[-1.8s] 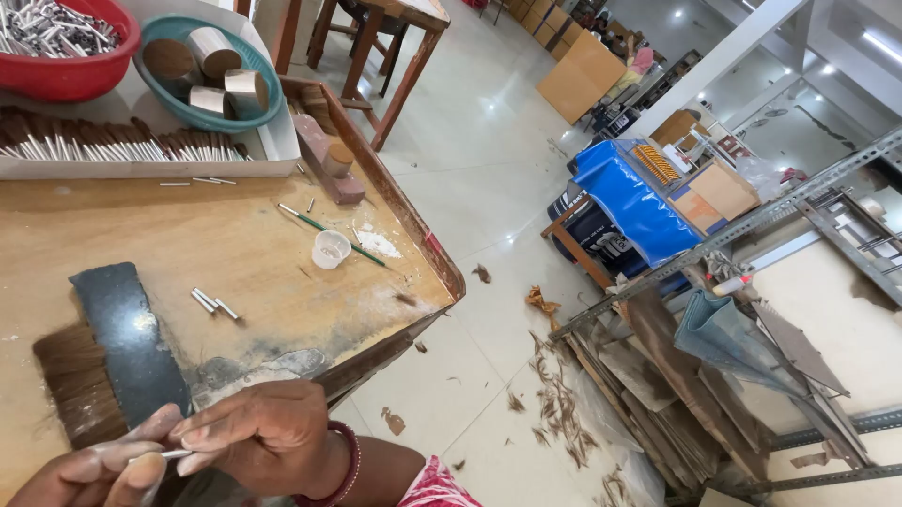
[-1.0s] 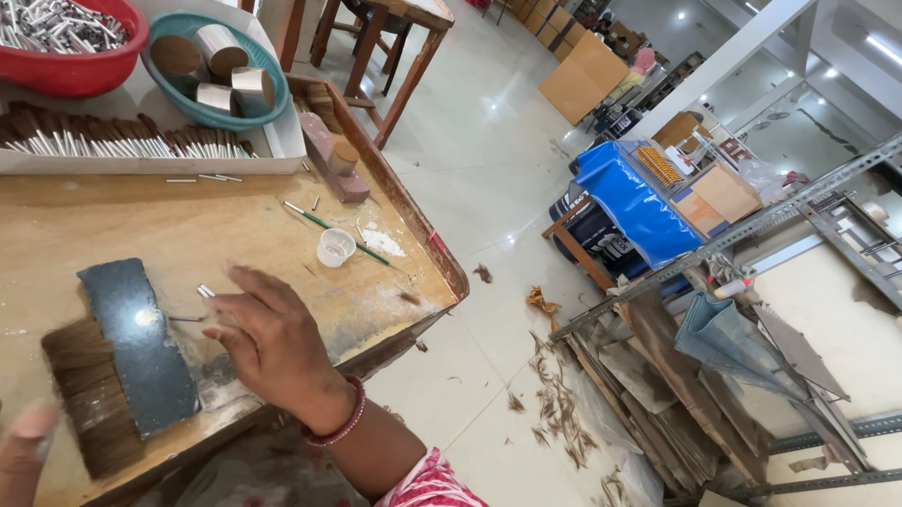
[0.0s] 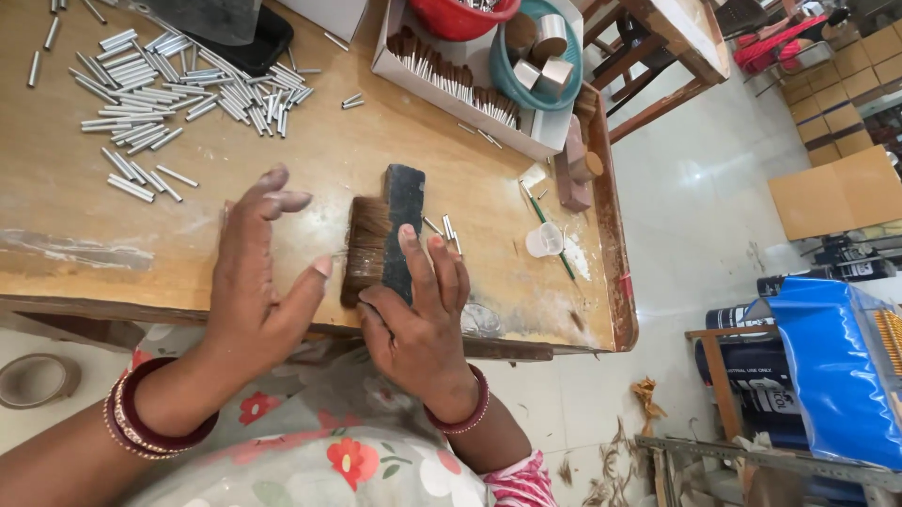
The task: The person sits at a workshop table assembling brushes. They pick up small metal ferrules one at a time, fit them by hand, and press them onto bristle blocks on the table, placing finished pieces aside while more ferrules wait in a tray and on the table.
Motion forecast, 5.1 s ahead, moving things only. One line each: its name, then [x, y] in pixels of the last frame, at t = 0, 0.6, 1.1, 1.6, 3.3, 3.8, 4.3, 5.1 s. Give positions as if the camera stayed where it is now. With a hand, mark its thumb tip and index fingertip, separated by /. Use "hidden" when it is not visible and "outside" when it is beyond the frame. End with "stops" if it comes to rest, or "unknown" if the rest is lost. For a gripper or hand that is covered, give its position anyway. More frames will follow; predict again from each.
left hand: [315, 253]/[287, 191] [361, 300]/[354, 287] [404, 322]/[386, 326] [363, 314]/[363, 313] unknown
right hand: [367, 305]/[368, 297] [380, 292]/[385, 282] [418, 327]/[428, 319] [461, 328]/[457, 321] [450, 315]/[459, 320] [445, 312]/[449, 318] [468, 319]/[475, 320] [471, 315]/[462, 311]

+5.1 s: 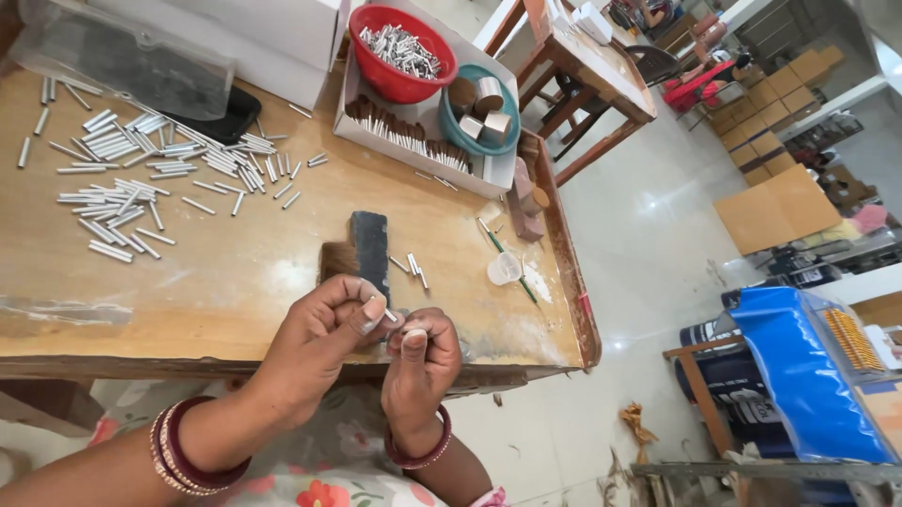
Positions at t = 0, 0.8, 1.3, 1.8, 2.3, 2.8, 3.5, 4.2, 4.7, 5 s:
small silver metal ferrule: [388, 314] [401, 342] [399, 344] [398, 350] [422, 269] stops
left hand: [374, 304]/[379, 307] [384, 336]/[392, 333] [385, 344]/[393, 342] [384, 354]/[395, 354] [338, 346]/[345, 250] [284, 287]/[252, 227] [322, 338]/[322, 325] [341, 333]/[334, 342] [370, 348]/[358, 363] [274, 224]/[264, 215]
right hand: [412, 337]/[406, 335] [408, 347]/[425, 341] [405, 355]/[423, 344] [403, 352]/[413, 349] [377, 338]/[391, 306] [336, 330]/[343, 318] [372, 323]/[375, 317] [423, 338]/[423, 334] [377, 352]/[387, 347] [424, 343]/[425, 340]

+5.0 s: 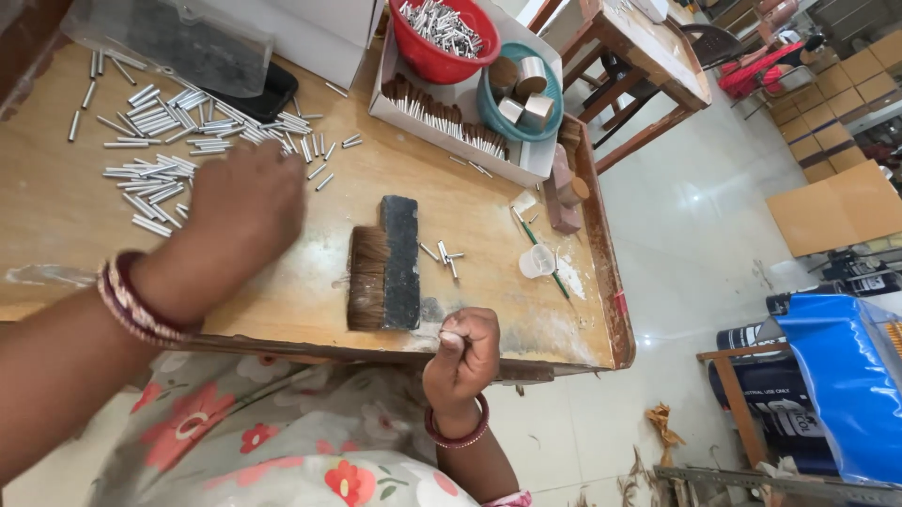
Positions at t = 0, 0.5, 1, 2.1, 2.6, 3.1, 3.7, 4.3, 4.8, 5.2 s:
small silver metal ferrule: hidden [383, 236] [430, 328] [426, 344] [416, 343] [441, 264] stops
left hand: [302, 205]/[292, 195] [361, 255]/[370, 243] [412, 317]/[419, 320] [412, 343]/[414, 346] [407, 347]/[410, 346] [374, 326]/[366, 245] [353, 300]/[338, 230] [343, 328]/[341, 280] [352, 324]/[348, 302] [398, 337]/[384, 345]
right hand: [449, 333]/[450, 330] [447, 334]/[447, 330] [451, 345]/[450, 334] [428, 350]/[441, 347] [422, 346]/[435, 346] [447, 298]/[460, 281] [406, 325]/[418, 315] [360, 314]/[367, 309] [394, 316]/[398, 305] [409, 344]/[417, 332]

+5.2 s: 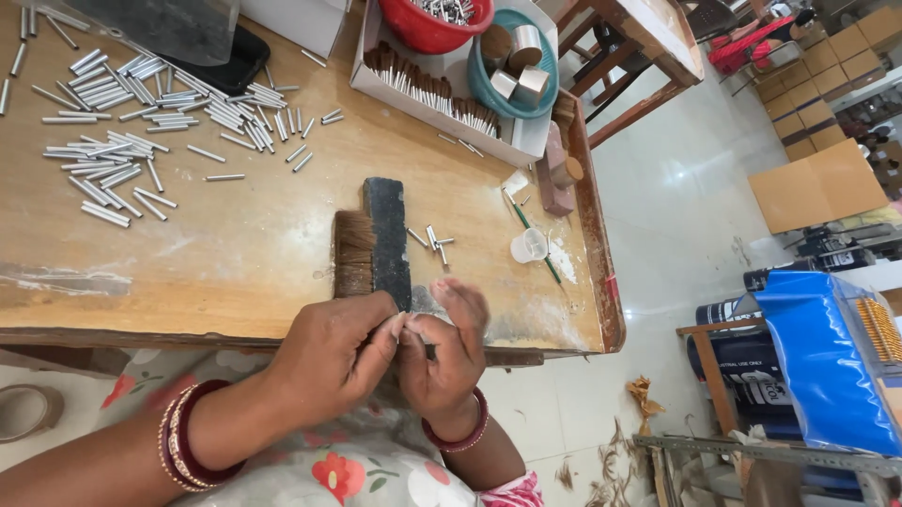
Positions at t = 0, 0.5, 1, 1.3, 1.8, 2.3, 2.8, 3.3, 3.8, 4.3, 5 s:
small silver metal ferrule: hidden hidden hidden hidden [424, 309] [425, 327] [424, 331] [423, 338] [448, 231] stops
left hand: [397, 324]/[382, 332] [379, 304]/[363, 304] [234, 169]/[233, 165] [265, 178]/[264, 166] [410, 301]/[414, 303] [409, 320]/[416, 321] [410, 330]/[416, 330] [408, 341]/[419, 337] [363, 331]/[357, 228] [324, 284]/[287, 209] [345, 322]/[341, 305]
right hand: [408, 331]/[416, 318] [420, 325]/[425, 322] [459, 318]/[460, 316] [455, 319]/[454, 316] [452, 330]/[444, 320] [440, 335]/[456, 335] [437, 344]/[457, 339] [427, 342]/[440, 339] [411, 313]/[428, 284] [375, 321]/[387, 309] [369, 309]/[371, 300]

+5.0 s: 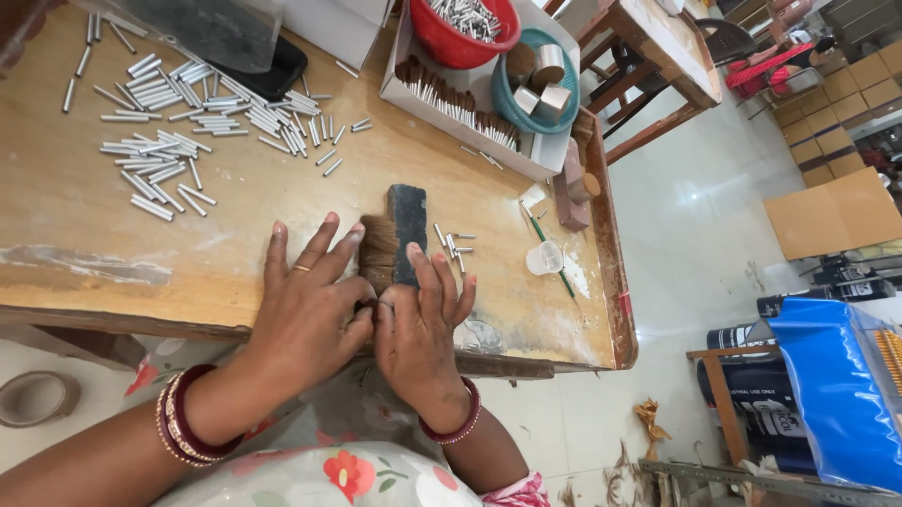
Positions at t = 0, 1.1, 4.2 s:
left hand: [365, 318]/[362, 301] [301, 231]/[294, 254] unknown
right hand: [389, 306]/[392, 298] [456, 313]/[479, 269] [497, 216]/[507, 173]

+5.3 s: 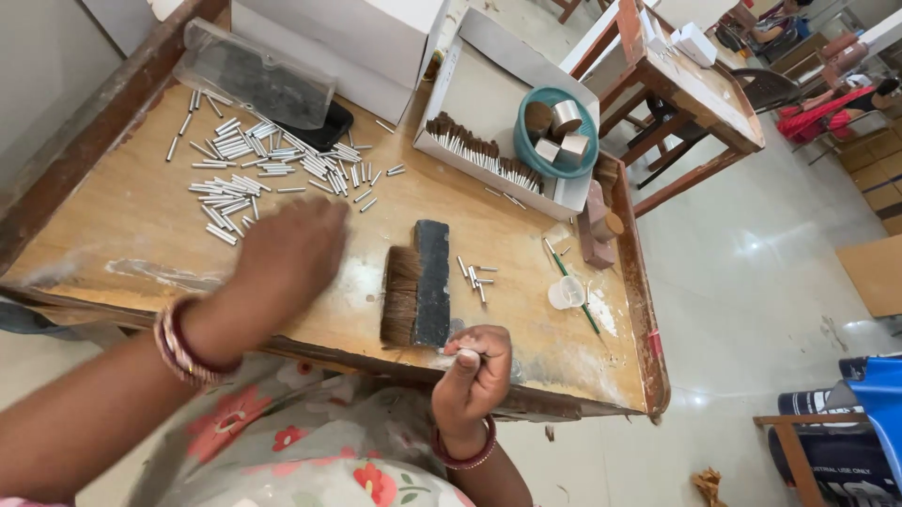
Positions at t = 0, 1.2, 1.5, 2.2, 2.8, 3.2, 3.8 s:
left hand: [345, 245]/[337, 237] [424, 332]/[430, 338] [427, 345]/[431, 346] [426, 357]/[431, 358] [423, 360]/[427, 357] [363, 267]/[351, 235] [352, 254]/[338, 239]
right hand: [463, 354]/[463, 346] [458, 362]/[466, 353] [441, 359]/[462, 350] [440, 366]/[454, 359] [444, 359]/[455, 362] [474, 363]/[481, 344] [394, 414]/[383, 401]

